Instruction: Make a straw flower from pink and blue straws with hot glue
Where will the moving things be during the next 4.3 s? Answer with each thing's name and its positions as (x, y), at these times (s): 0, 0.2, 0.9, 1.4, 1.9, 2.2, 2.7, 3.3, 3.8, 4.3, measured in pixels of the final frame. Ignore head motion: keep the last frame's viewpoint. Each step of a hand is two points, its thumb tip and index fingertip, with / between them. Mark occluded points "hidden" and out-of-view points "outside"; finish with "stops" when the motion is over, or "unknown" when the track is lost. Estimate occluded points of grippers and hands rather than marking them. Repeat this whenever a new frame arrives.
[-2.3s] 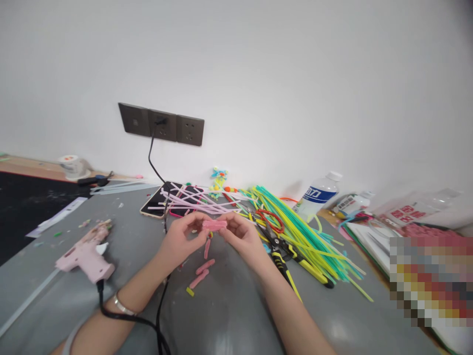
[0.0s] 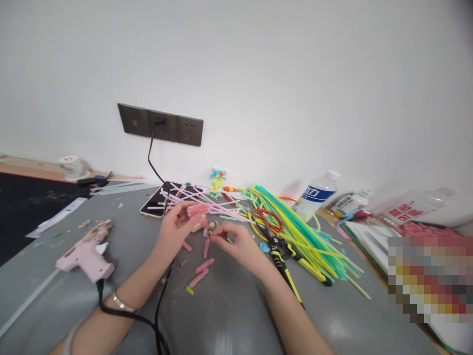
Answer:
bundle of short pink straw pieces: (198, 210) (198, 210) (201, 211) (208, 217) (210, 221) (211, 223) (212, 226) (213, 226) (216, 232) (215, 230)
short pink straw piece: (207, 248) (207, 248) (219, 231) (233, 217) (230, 213) (226, 214) (216, 223) (216, 222) (220, 218) (227, 211)
left hand: (201, 214)/(200, 206) (200, 213)/(200, 204) (203, 217)/(201, 207) (208, 222)/(208, 214) (210, 226)/(210, 219) (212, 227)/(211, 221) (214, 229)/(214, 223) (213, 230)/(214, 223) (216, 235)/(217, 228) (215, 233)/(216, 227)
right hand: (213, 235)/(210, 240) (212, 246)/(204, 248) (215, 233)/(216, 227) (228, 219)/(231, 209) (234, 213)/(233, 214) (231, 215)/(232, 213) (222, 222)/(221, 224) (224, 222)/(223, 224) (229, 218)/(228, 220) (234, 214)/(234, 216)

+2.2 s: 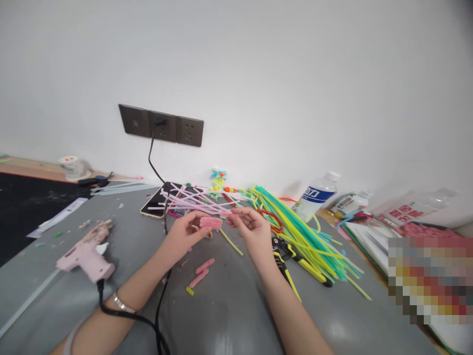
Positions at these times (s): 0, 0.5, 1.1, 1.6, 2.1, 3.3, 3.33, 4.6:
bundle of short pink straw pieces: (211, 223) (212, 226) (213, 226) (216, 232) (215, 230) (211, 226) stops
short pink straw piece: (226, 214) (216, 223) (216, 222) (220, 218) (227, 212) hidden hidden hidden
right hand: (231, 215)/(232, 214) (222, 223)/(221, 224) (224, 222)/(223, 225) (229, 218)/(228, 220) (234, 214)/(234, 217) (219, 227)/(217, 230) (219, 227)/(217, 230) (218, 226)/(218, 223)

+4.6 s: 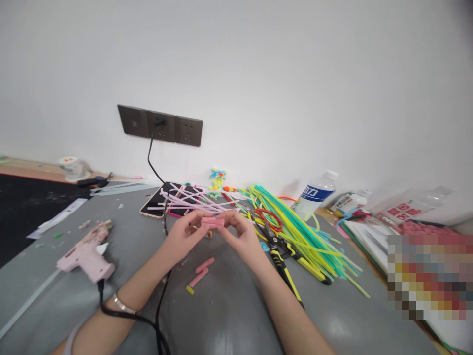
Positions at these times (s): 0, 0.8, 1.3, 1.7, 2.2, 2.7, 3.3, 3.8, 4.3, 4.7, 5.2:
left hand: (213, 225)/(214, 220) (210, 226)/(208, 225) (215, 226)/(211, 230) (214, 225)/(207, 229) (214, 224)/(205, 230) (217, 226)/(210, 232) (210, 231)/(210, 226) (210, 231)/(210, 231) stops

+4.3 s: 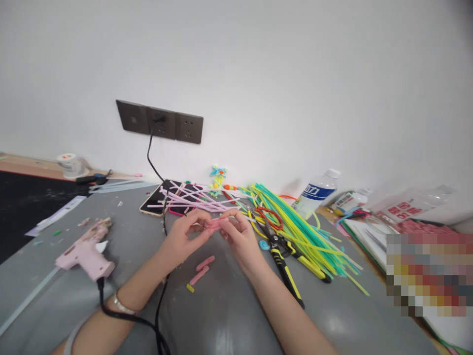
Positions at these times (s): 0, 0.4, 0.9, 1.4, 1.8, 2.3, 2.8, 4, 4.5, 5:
bundle of short pink straw pieces: (215, 224) (215, 224) (215, 224) (216, 225) (216, 224) (217, 223) (218, 224) (216, 224) (261, 202) (236, 206)
small pink and cream craft piece: (209, 233) (209, 233) (209, 233) (209, 233) (209, 233) (209, 233) (209, 233) (209, 233) (209, 233) (205, 224)
left hand: (212, 228)/(212, 228) (210, 226)/(214, 225) (209, 227)/(213, 228) (209, 229)/(212, 231) (208, 227)/(211, 229) (207, 227)/(212, 228) (208, 229)/(213, 231) (209, 228)/(214, 222) (166, 197)/(167, 181) (197, 219)/(199, 215)
right hand: (221, 220)/(223, 220) (222, 219)/(224, 220) (220, 219)/(223, 220) (218, 220)/(221, 222) (221, 218)/(220, 219) (221, 218)/(221, 218) (220, 221)/(222, 221) (210, 232)/(218, 226) (256, 202)/(257, 205) (233, 209)/(233, 207)

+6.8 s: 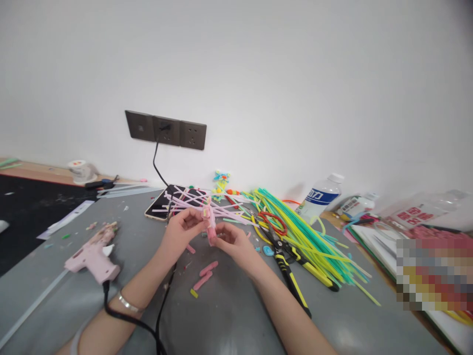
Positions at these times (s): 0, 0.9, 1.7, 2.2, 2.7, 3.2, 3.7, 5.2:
bundle of short pink straw pieces: (211, 233) (279, 204) (217, 230) (219, 229) (224, 231) (230, 229) (229, 231) (210, 223)
small pink and cream craft piece: (208, 212) (199, 208) (208, 228) stops
left hand: (208, 223)/(201, 222) (200, 217)/(190, 225) (215, 234)/(216, 222) (215, 233)/(219, 222) (196, 213)/(203, 210) (202, 218)/(207, 212) (204, 220)/(210, 214) (208, 227)/(210, 220)
right hand: (209, 238)/(209, 235) (274, 204)/(275, 205) (222, 233)/(218, 227) (218, 236)/(212, 230) (216, 234)/(216, 246) (219, 229)/(220, 234) (216, 232)/(215, 231) (99, 299)/(112, 259)

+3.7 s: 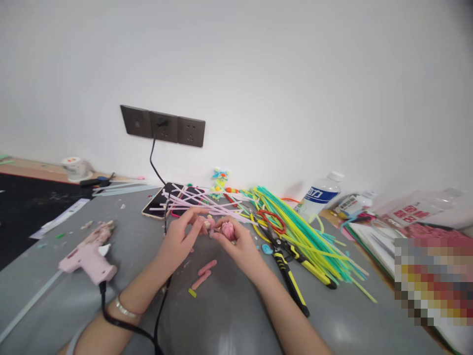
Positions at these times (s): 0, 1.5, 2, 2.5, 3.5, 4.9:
bundle of short pink straw pieces: (228, 230) (209, 222) (210, 221) (207, 218) (203, 213) (202, 210)
pink hot glue gun: (89, 255) (89, 255) (84, 251) (193, 189) (238, 227) (244, 224)
left hand: (203, 219)/(209, 213) (206, 226)/(208, 218) (207, 226)/(208, 219) (211, 224)/(206, 219) (204, 220)/(204, 212) (201, 213)/(201, 210)
right hand: (215, 231)/(214, 230) (94, 301)/(107, 259) (87, 272)/(102, 245) (185, 194)/(190, 200) (240, 228)/(225, 242) (245, 224)/(233, 240)

